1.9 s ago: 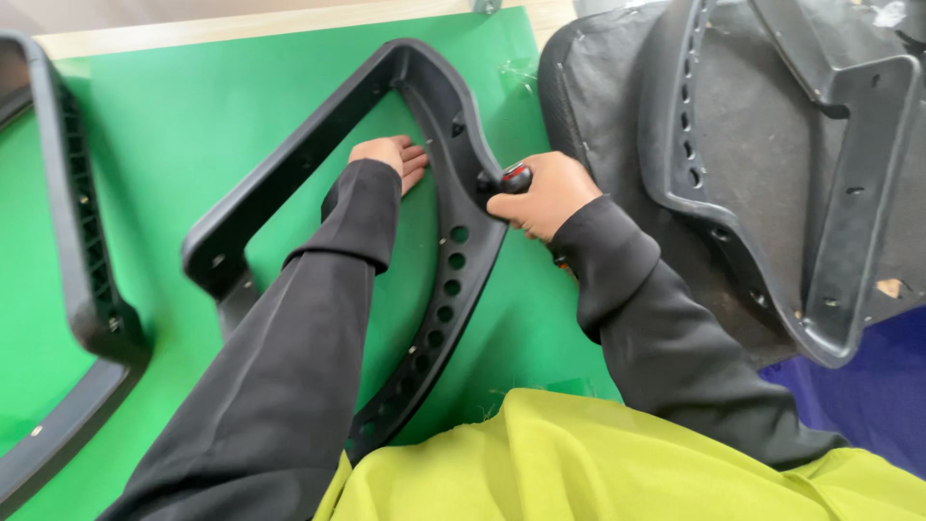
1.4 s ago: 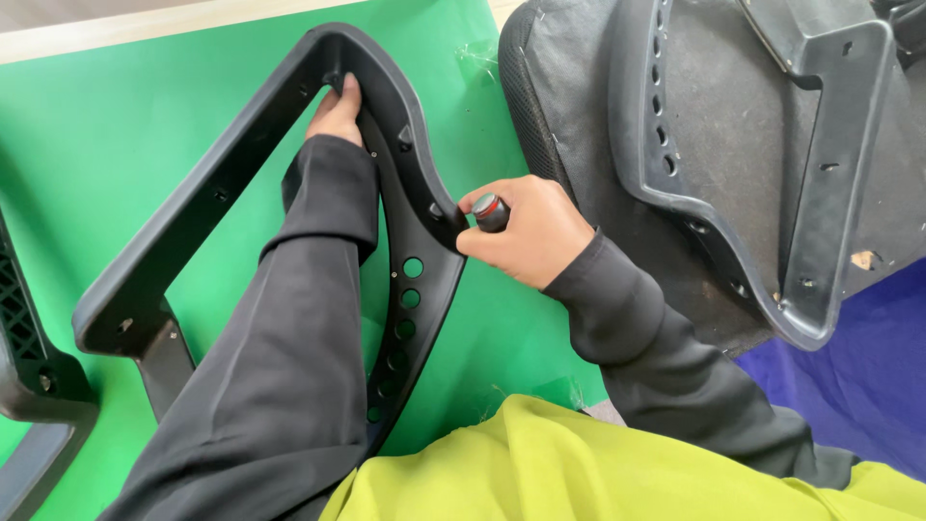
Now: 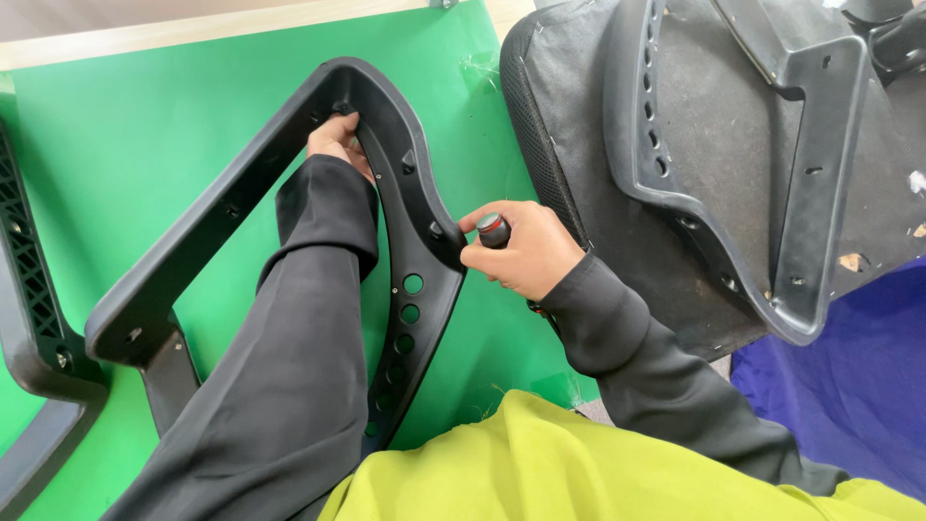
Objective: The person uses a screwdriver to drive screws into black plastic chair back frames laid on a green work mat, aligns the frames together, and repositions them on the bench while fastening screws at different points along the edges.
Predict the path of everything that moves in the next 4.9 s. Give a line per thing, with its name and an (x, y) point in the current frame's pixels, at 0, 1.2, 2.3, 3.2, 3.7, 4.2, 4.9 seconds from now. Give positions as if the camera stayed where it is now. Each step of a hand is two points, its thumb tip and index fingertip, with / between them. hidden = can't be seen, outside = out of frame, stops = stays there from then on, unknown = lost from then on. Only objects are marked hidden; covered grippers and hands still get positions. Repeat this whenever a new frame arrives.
black plastic chair frame with holes: (301, 275) (302, 295) (308, 301) (313, 304) (305, 307) stops
red and black screwdriver: (501, 240) (377, 89) (357, 94) (371, 82) (438, 97) (436, 106) (342, 29)
left hand: (349, 119)/(349, 113) (378, 130)/(366, 119) (384, 141)/(375, 118) (390, 146)/(381, 129) (360, 131)/(366, 130) (354, 125)/(359, 126) (356, 125)/(362, 122)
right hand: (470, 255)/(463, 236) (361, 100)/(377, 97) (367, 107)/(360, 79) (366, 104)/(369, 77) outside/(410, 11) outside/(424, 10) outside

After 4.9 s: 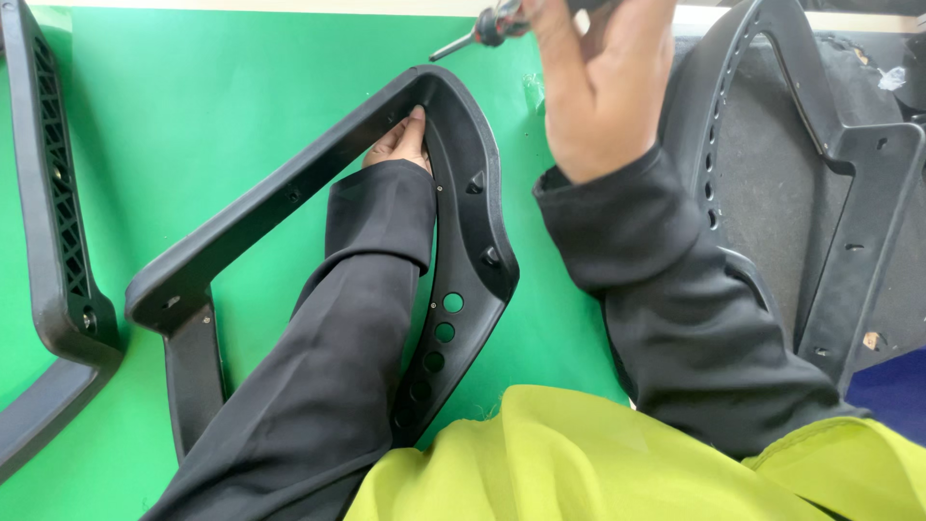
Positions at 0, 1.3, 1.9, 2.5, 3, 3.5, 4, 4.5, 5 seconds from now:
black plastic chair frame with holes: (336, 284) (335, 279) (334, 278) (338, 272) (334, 268) (341, 256) (333, 259) (337, 261) (341, 263)
red and black screwdriver: (499, 23) (488, 54) (484, 52) (460, 35) (468, 15) (471, 11) (467, 13) (473, 12) outside
left hand: (413, 113)/(417, 111) (410, 113)/(424, 108) (413, 112)/(422, 108) (414, 104)/(424, 102) (414, 99)/(422, 95) (421, 86)/(427, 82) stops
right hand: (535, 1)/outside (486, 47)/(517, 8) (473, 38)/outside (455, 4)/outside outside outside outside outside outside

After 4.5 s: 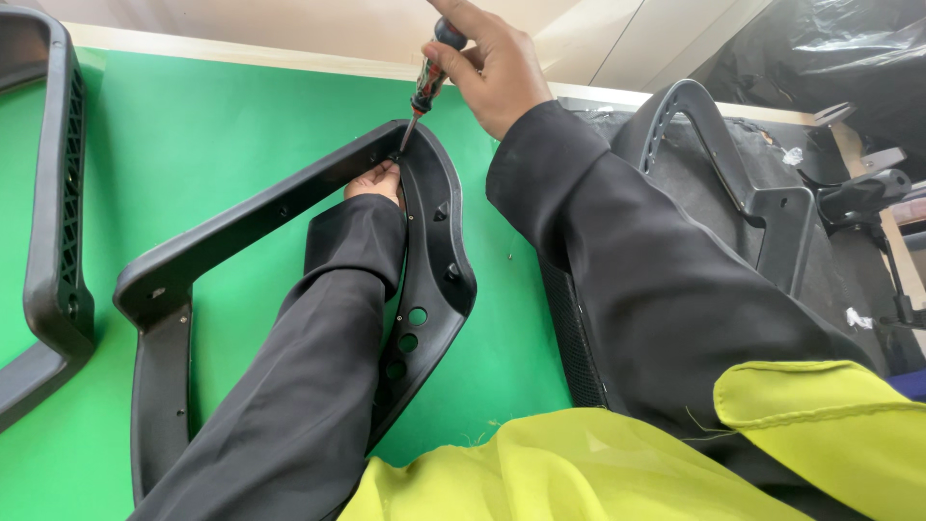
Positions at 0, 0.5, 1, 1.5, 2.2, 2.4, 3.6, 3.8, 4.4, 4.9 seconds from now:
black plastic chair frame with holes: (304, 311) (307, 315) (302, 312) (303, 304) (290, 338) (290, 341) (282, 344) (289, 348) (291, 356) (303, 364)
red and black screwdriver: (428, 84) (430, 82) (434, 86) (428, 80) (457, 143) (462, 148) (458, 159) (458, 159) (446, 162) (455, 166)
left hand: (395, 167)/(396, 160) (394, 168)/(395, 162) (394, 169)/(398, 163) (391, 166)/(394, 163) (411, 208)/(407, 197) (412, 214)/(410, 203) (411, 219)/(409, 212) (412, 220)/(409, 213) (420, 218)/(417, 213) (428, 219)/(426, 215)
right hand: (431, 50)/outside (426, 50)/(434, 18) (430, 52)/outside (426, 31)/outside (464, 136)/(469, 59) (467, 129)/(485, 64) (478, 118)/(487, 59) (468, 121)/(478, 69) (446, 157)/(452, 103) (464, 127)/(473, 71)

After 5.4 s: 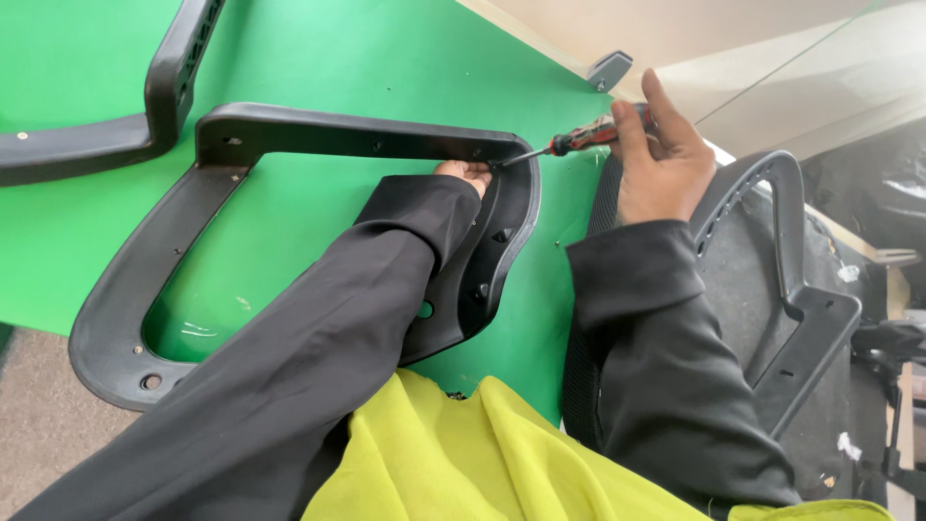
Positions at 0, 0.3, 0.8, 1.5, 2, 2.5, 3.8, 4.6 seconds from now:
red and black screwdriver: (579, 140) (585, 140) (579, 128) (574, 127) (579, 123) (582, 114) (597, 118) (594, 110)
right hand: (621, 112)/(648, 74) (641, 118)/(667, 71) (637, 102)/(657, 54) (605, 98)/(633, 49) (615, 86)/(634, 47) (626, 79)/(639, 43) (631, 95)/(658, 51) (625, 79)/(655, 37)

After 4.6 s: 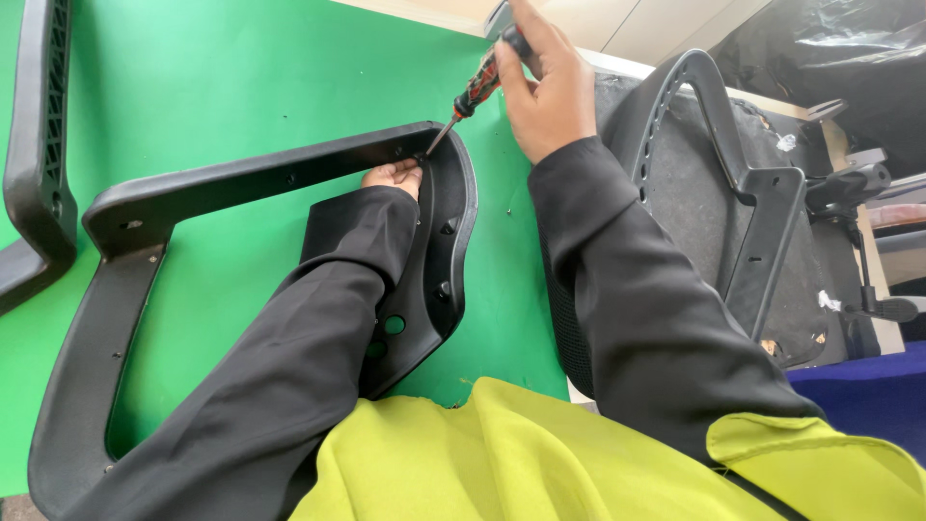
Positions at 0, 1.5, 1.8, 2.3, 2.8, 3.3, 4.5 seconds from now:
black plastic chair frame with holes: (263, 301) (405, 260) (422, 252) (393, 245) (363, 262) (405, 218) (462, 158)
red and black screwdriver: (477, 90) (612, 295) (548, 291) (522, 252) (544, 280) hidden (533, 301)
left hand: (418, 169)/(415, 165) (230, 297)/(159, 305) (217, 299)/(204, 321) (178, 354)/(186, 361) (188, 354)/(190, 355) (268, 289)/(274, 292) (346, 224)/(311, 192)
right hand: (495, 48)/outside (598, 246)/(597, 239) (520, 271)/(517, 261) (508, 240)/(501, 225) (533, 218)/(538, 215) (538, 203)/(542, 197) (542, 226)/(548, 222)

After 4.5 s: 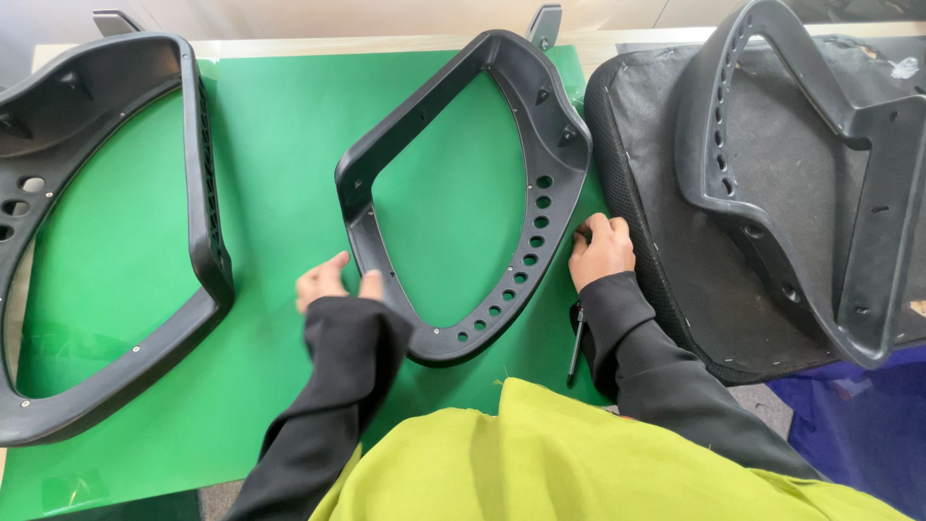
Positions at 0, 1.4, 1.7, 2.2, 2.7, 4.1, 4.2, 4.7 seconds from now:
red and black screwdriver: (582, 316) (597, 318) (513, 280) (322, 278) hidden hidden hidden (325, 278)
black plastic chair frame with holes: (94, 232) (208, 255) (210, 252) (236, 253) (227, 252) (222, 251) (224, 251) (205, 251)
left hand: (375, 277)/(343, 254) (337, 297)/(347, 296) (309, 270)/(335, 259) (355, 257)/(372, 250) (357, 261)/(372, 252) (354, 267)/(362, 251) (355, 267)/(363, 252) unknown
right hand: (579, 236)/(586, 229) (584, 254)/(592, 241) (476, 265)/(486, 253) (310, 280)/(305, 261) (338, 281)/(318, 266) (339, 283)/(322, 263) (342, 284)/(327, 264) (321, 279)/(320, 256)

